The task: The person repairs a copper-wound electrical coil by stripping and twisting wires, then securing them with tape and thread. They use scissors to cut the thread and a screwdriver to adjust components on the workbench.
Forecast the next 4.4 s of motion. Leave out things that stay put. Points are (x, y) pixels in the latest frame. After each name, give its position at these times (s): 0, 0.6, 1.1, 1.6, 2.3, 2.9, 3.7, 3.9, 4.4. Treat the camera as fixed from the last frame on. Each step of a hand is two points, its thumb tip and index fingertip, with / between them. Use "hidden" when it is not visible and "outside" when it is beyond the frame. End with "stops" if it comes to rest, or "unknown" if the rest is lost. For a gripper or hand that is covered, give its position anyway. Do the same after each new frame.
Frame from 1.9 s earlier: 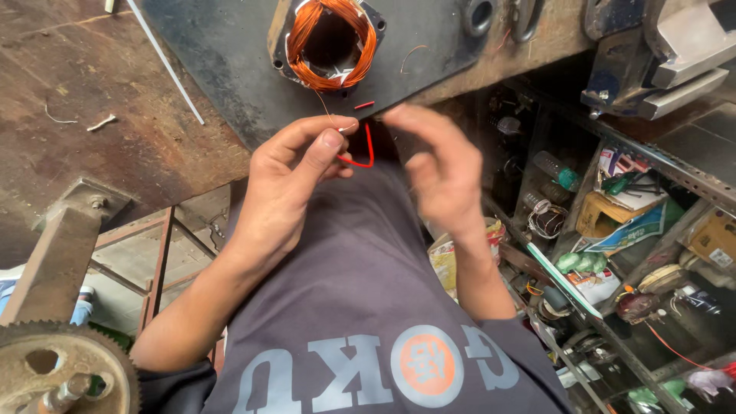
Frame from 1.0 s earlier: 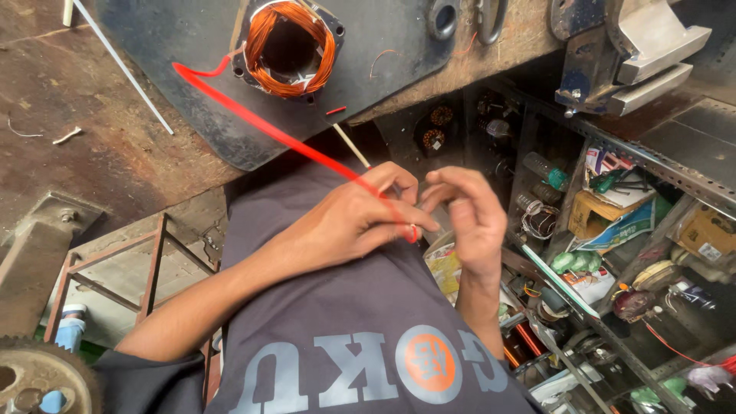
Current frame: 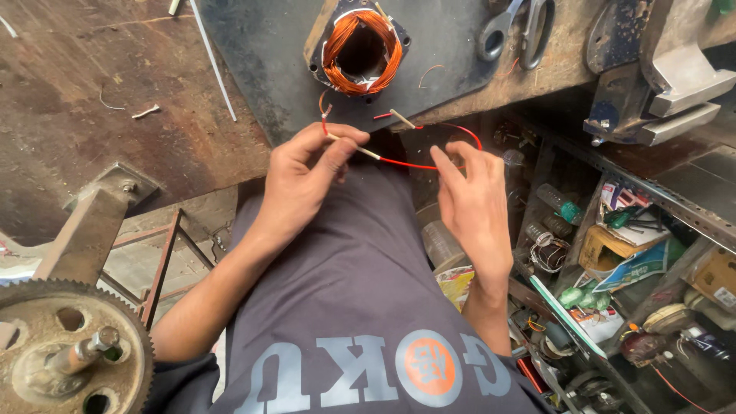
red lead wire with cream sleeves: (397, 162) (394, 149) (399, 144) (396, 129) (392, 128) (396, 124) (407, 116) (407, 112) (395, 111)
left hand: (349, 144)/(360, 138) (374, 145)/(381, 111) (381, 137)/(388, 113) (381, 135)/(383, 120) (382, 131)/(386, 114) (385, 128)/(381, 116) (369, 116)/(385, 100) (372, 116)/(378, 101) (381, 116)/(384, 98)
right hand: (448, 181)/(436, 148) (402, 162)/(411, 145) (406, 155)/(410, 141) (399, 139)/(408, 123) (390, 136)/(393, 118) (392, 133)/(398, 116) (394, 116)/(401, 109) (399, 119)/(408, 102) (395, 117)/(404, 101)

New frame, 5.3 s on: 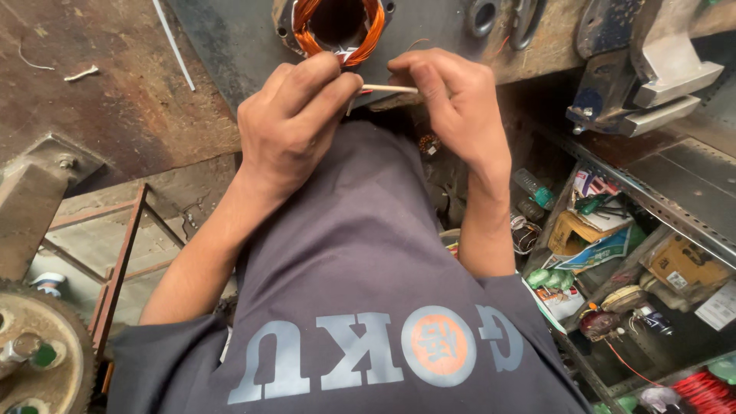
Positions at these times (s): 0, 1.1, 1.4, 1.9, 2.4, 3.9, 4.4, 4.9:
copper-wound stator coil: (336, 22) (355, 50) (349, 23) (349, 23) hidden hidden hidden hidden
red lead wire with cream sleeves: (389, 89) (434, 125) (445, 113) (445, 113) hidden hidden hidden hidden
left hand: (343, 93)/(350, 80) (367, 76)/(362, 71) (338, 117)/(316, 111) (517, 140)/(549, 125) outside (723, 96)/(671, 102) (713, 93)/(644, 96) (725, 97)/(653, 103)
right hand: (408, 68)/(395, 59) (380, 46)/(371, 47) (465, 34)/(473, 11) (722, 128)/(722, 112) outside unknown

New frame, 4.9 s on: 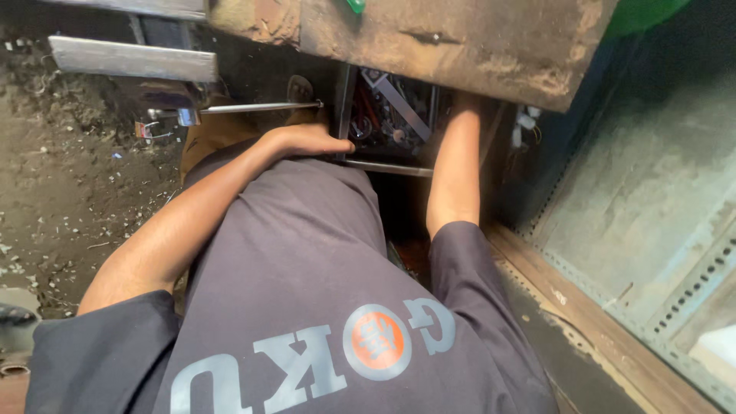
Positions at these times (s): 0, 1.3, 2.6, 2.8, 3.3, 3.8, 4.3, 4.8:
roll of masking tape: hidden (405, 170) (298, 98) (299, 109) (334, 133) (359, 147) (395, 89) hidden
torn piece of white tape: hidden hidden hidden hidden (391, 182) (394, 181) (496, 143) (498, 101)
left hand: (394, 155)/(354, 162) (365, 207)/(384, 159) (341, 147)/(341, 91) (343, 155)/(354, 113) (374, 171)/(370, 157) (389, 177)/(388, 167) (410, 105)/(445, 81) (389, 149)/(382, 135)
right hand: outside (422, 174)/(436, 132) (381, 140)/(384, 129) (389, 170)/(396, 157) (379, 188)/(397, 163) (389, 182)/(405, 176) (527, 153)/(504, 127) (491, 108)/(514, 86)

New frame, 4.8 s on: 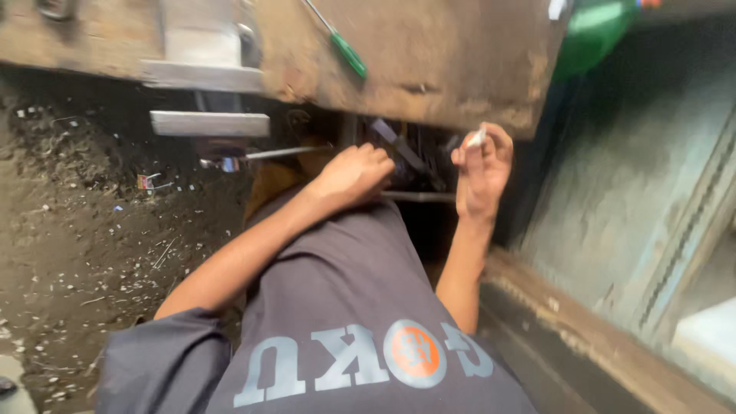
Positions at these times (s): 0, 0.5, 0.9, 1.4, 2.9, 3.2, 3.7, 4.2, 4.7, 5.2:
torn piece of white tape: (477, 138) (409, 35) (257, 89) outside outside outside outside outside outside outside
left hand: (389, 183)/(384, 172) (337, 109)/(327, 76) (223, 108)/(173, 64) outside outside outside outside outside outside outside
right hand: (473, 144)/(488, 126) (404, 38)/(406, 21) (257, 97)/(236, 62) outside outside outside outside outside outside outside

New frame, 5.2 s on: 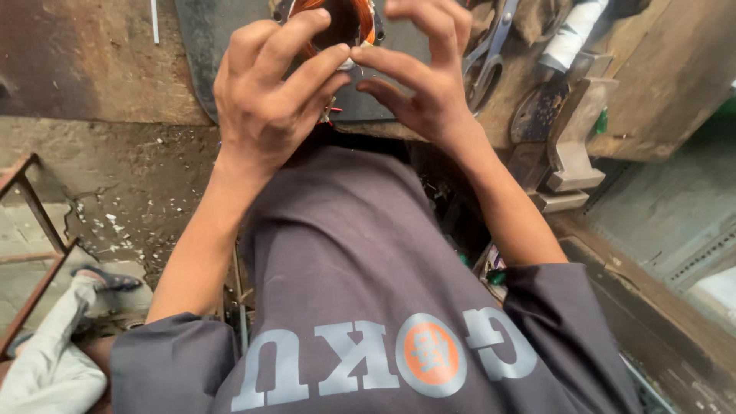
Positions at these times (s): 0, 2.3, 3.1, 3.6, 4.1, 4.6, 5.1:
copper-wound stator coil: (337, 23) (342, 29) (337, 27) (334, 33) (331, 42) (330, 29) (345, 39)
red lead wire with cream sleeves: (330, 110) (330, 110) (330, 110) (330, 110) (365, 130) (366, 134) (361, 135)
torn piece of white tape: (347, 61) (363, 48) (354, 53) (349, 57) stops
left hand: (332, 79)/(329, 54) (351, 68)/(348, 48) (342, 66)/(341, 44) (235, 99)/(236, 76) (289, 92)/(308, 81) (324, 79)/(329, 71) (311, 75)/(318, 56)
right hand: (359, 87)/(363, 57) (377, 40)/(376, 37) (361, 56)/(362, 36) (356, 95)/(356, 69) (367, 84)/(369, 69) (350, 89)/(353, 66) (354, 83)/(355, 68)

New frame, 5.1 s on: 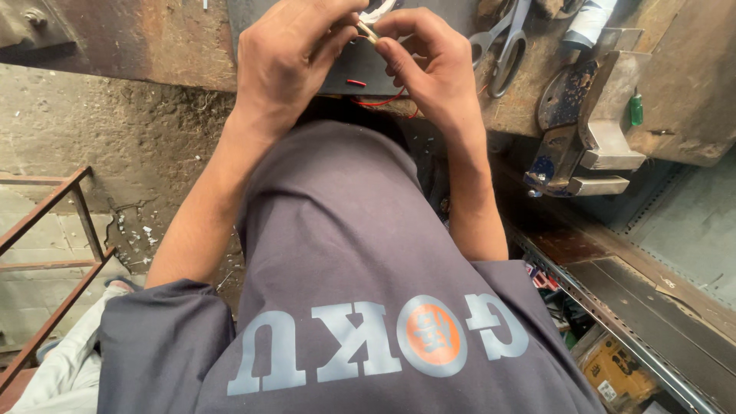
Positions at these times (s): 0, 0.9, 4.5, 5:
copper-wound stator coil: (375, 8) (365, 33) hidden hidden
red lead wire with cream sleeves: (389, 98) (394, 92) hidden (400, 123)
left hand: (342, 30)/(350, 3) (354, 46)/(350, 27) unknown
right hand: (382, 48)/(384, 34) (400, 24)/(400, 16) unknown

